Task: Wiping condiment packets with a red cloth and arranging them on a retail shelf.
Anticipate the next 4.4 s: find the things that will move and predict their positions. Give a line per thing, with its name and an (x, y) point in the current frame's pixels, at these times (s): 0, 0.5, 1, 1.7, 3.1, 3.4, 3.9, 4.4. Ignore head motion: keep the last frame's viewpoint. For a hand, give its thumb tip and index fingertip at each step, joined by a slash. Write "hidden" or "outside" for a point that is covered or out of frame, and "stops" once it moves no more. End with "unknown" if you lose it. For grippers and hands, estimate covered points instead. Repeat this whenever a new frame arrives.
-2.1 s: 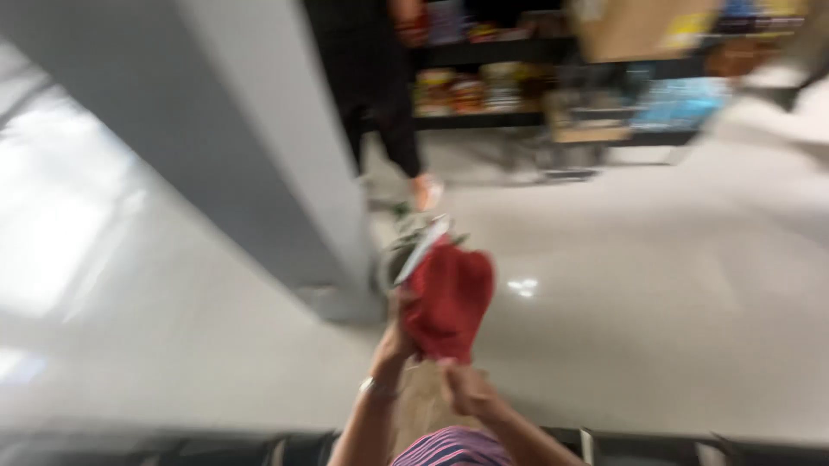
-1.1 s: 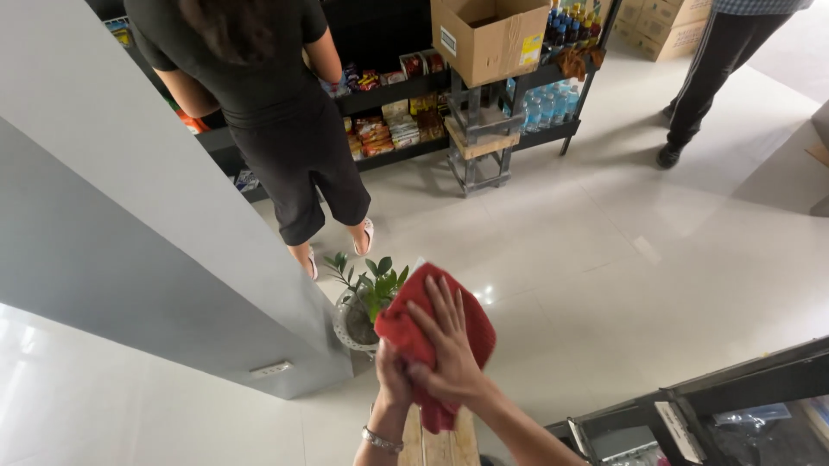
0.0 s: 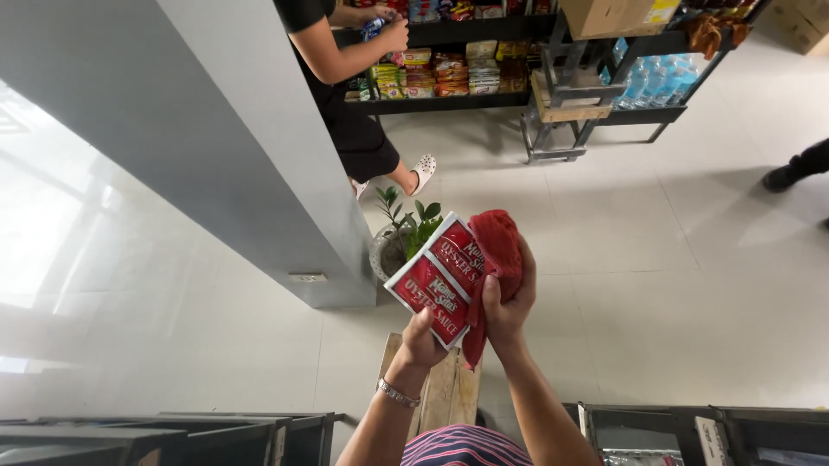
red cloth: (496, 265) (487, 254) (484, 230) (439, 232) (501, 306) (454, 291) (444, 228) (425, 219)
strip of red oyster sauce packets: (440, 280) (431, 274) (426, 291) (380, 250) (450, 277) (431, 283) (417, 257) (395, 275)
left hand: (427, 313)/(464, 282) (468, 309)/(461, 273) (480, 329)/(473, 300) (410, 282)/(417, 284) (382, 310)/(386, 303) (444, 327)/(416, 256) (376, 272)/(418, 219) (363, 271)/(419, 252)
right hand: (489, 276)/(514, 236) (475, 255)/(500, 227) (475, 243)/(506, 208) (429, 254)/(443, 206) (477, 251)/(462, 235) (460, 294)/(454, 256) (452, 250)/(449, 190) (425, 243)/(435, 183)

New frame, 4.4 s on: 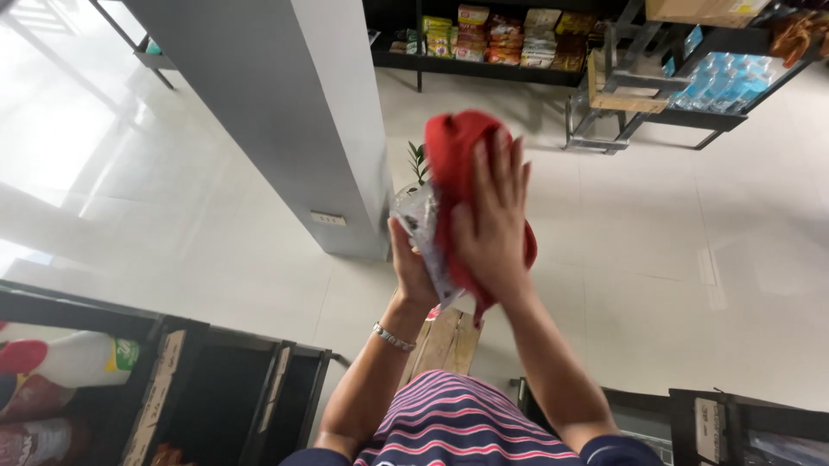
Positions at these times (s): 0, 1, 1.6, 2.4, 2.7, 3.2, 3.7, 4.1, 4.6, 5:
red cloth: (464, 181) (448, 264) (438, 249) (453, 275) (478, 279) (498, 276) (466, 279) (440, 259) (453, 283) (450, 275)
strip of red oyster sauce packets: (422, 236) (417, 289) (418, 210) (407, 210) (403, 234) (443, 248) (444, 242) (438, 205) (424, 221) (424, 227)
left hand: (390, 228)/(450, 216) (405, 263)/(441, 236) (383, 255)/(444, 216) (398, 214)/(414, 182) (380, 216)/(388, 198) (444, 270)/(446, 266) (441, 277)/(448, 260) (397, 283)/(425, 264) (400, 285)/(428, 267) (420, 286)/(439, 246)
right hand: (460, 207)/(481, 144) (433, 304)/(448, 249) (443, 273)/(447, 220) (448, 233)/(448, 208) (448, 242)/(442, 224) (476, 235)/(469, 223) (452, 302)/(473, 246) (416, 299)/(415, 245) (432, 314)/(439, 258) (432, 311)/(450, 257)

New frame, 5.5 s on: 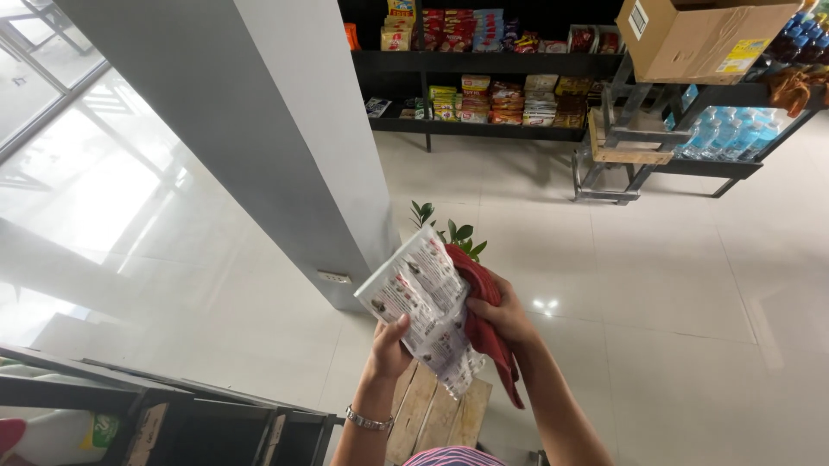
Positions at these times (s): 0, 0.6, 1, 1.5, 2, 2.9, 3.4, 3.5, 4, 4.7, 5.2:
red cloth: (486, 317) (490, 293) (466, 289) (419, 292) (433, 261) (473, 221) (420, 269) (428, 230) (421, 243) (508, 263) (575, 386)
strip of red oyster sauce packets: (421, 298) (450, 324) (421, 268) (454, 383) (459, 361) (437, 281) (437, 375) (414, 285) (413, 321) (443, 296) (449, 346)
left hand: (404, 318)/(420, 289) (466, 351)/(470, 322) (394, 312)/(439, 282) (396, 331)/(426, 284) (417, 307)/(429, 265) (452, 338)/(447, 289) (425, 300)/(443, 266) (407, 302)/(441, 267) (375, 314)/(421, 274) (404, 285)/(437, 272) (395, 334)/(456, 330)
right hand: (470, 301)/(465, 271) (481, 290)/(479, 261) (437, 314)/(474, 266) (425, 356)/(403, 289) (429, 297)/(419, 245) (473, 229)/(473, 204) (413, 312)/(423, 263) (405, 324)/(415, 274) (423, 287)/(434, 238) (489, 296)/(500, 269) (510, 396)/(551, 382)

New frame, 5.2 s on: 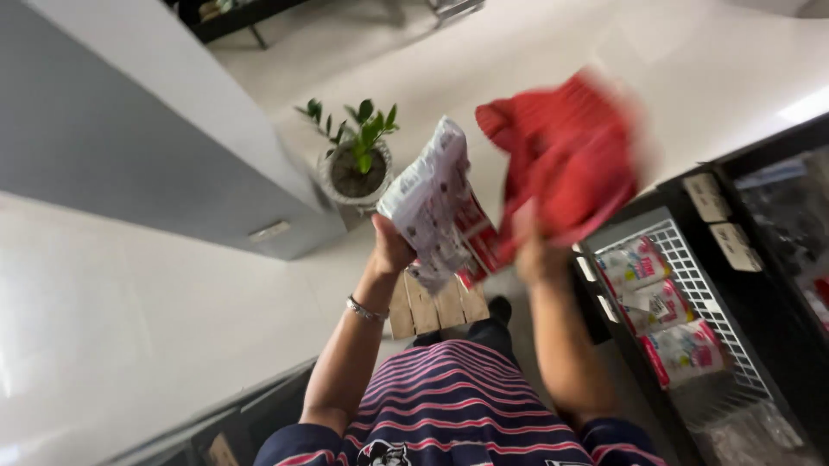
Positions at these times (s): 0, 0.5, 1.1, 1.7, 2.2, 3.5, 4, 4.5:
red cloth: (567, 162) (504, 220) (513, 251) (590, 107) (619, 101) (462, 122) (540, 104) (434, 190)
strip of red oyster sauce packets: (434, 205) (453, 217) (488, 171) (500, 162) (488, 190) (435, 238) (414, 213) (404, 261)
left hand: (380, 223)/(430, 190) (437, 212)/(494, 192) (418, 162)/(498, 128) (440, 148)/(477, 135) (478, 195)/(473, 184) (473, 254)/(449, 205) (401, 217)/(411, 194) (407, 217)/(433, 195)
right hand: (517, 205)/(544, 172) (513, 231)/(530, 184) (476, 281)/(509, 241) (562, 139)/(568, 102) (657, 95)/(621, 67) (460, 143)/(458, 132) (547, 122)/(524, 106) (435, 226)/(438, 189)

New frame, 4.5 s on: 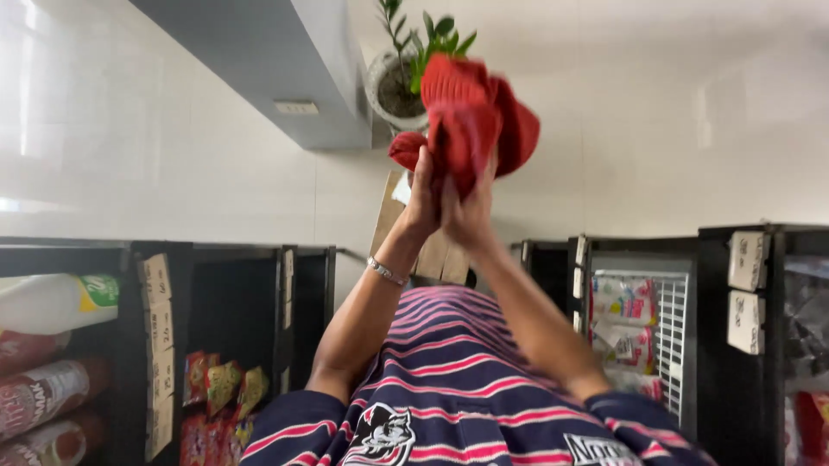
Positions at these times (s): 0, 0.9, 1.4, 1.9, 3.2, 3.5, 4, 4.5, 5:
red cloth: (466, 123) (439, 241) stops
strip of red oyster sauce packets: (403, 189) (407, 121) (455, 180) (497, 305) (632, 442) (636, 438) outside outside outside
left hand: (425, 144)/(462, 134) (403, 155)/(409, 143) (405, 137)/(438, 134) (462, 293)/(493, 248) (612, 431)/(681, 452) (661, 452)/(713, 457) outside (563, 422)/(590, 407) (548, 365)/(567, 360)
right hand: (449, 164)/(470, 126) (420, 178)/(423, 165) (491, 166)/(482, 163) (528, 294)/(529, 275) (694, 439)/(715, 445) (747, 435)/(756, 441) outside outside outside

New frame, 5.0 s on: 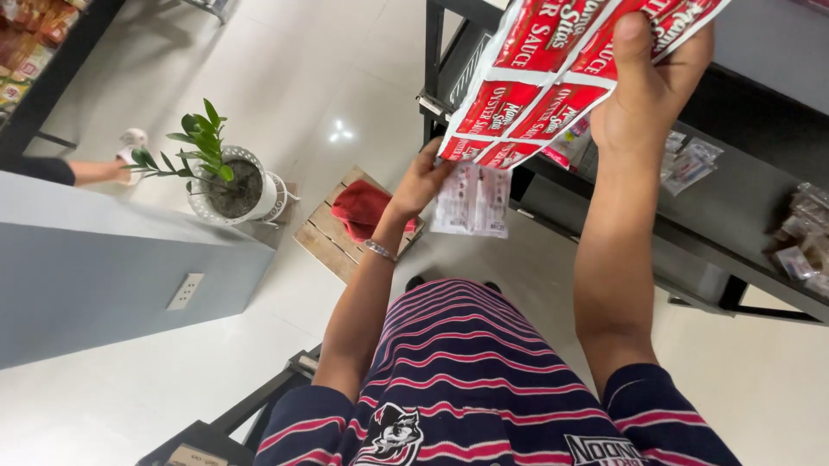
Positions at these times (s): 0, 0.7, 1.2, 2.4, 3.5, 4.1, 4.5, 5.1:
strip of red oyster sauce packets: (544, 84) (510, 68) (417, 90) (218, 196) (239, 159) (274, 177) (380, 179) (525, 106)
left hand: (455, 163)/(462, 147) (406, 181)/(400, 166) (341, 196)/(352, 172) (165, 201)/(194, 159) (205, 153)/(207, 150) (234, 180)/(246, 167) (358, 188)/(353, 171) (499, 67)/(492, 54)
right hand: (636, 40)/(645, 1) (565, 59)/(575, 2) (461, 57)/(479, 11) (255, 249)/(226, 214) (226, 124)/(223, 63) (270, 155)/(290, 146) (393, 144)/(398, 139) (610, 50)/(582, 33)

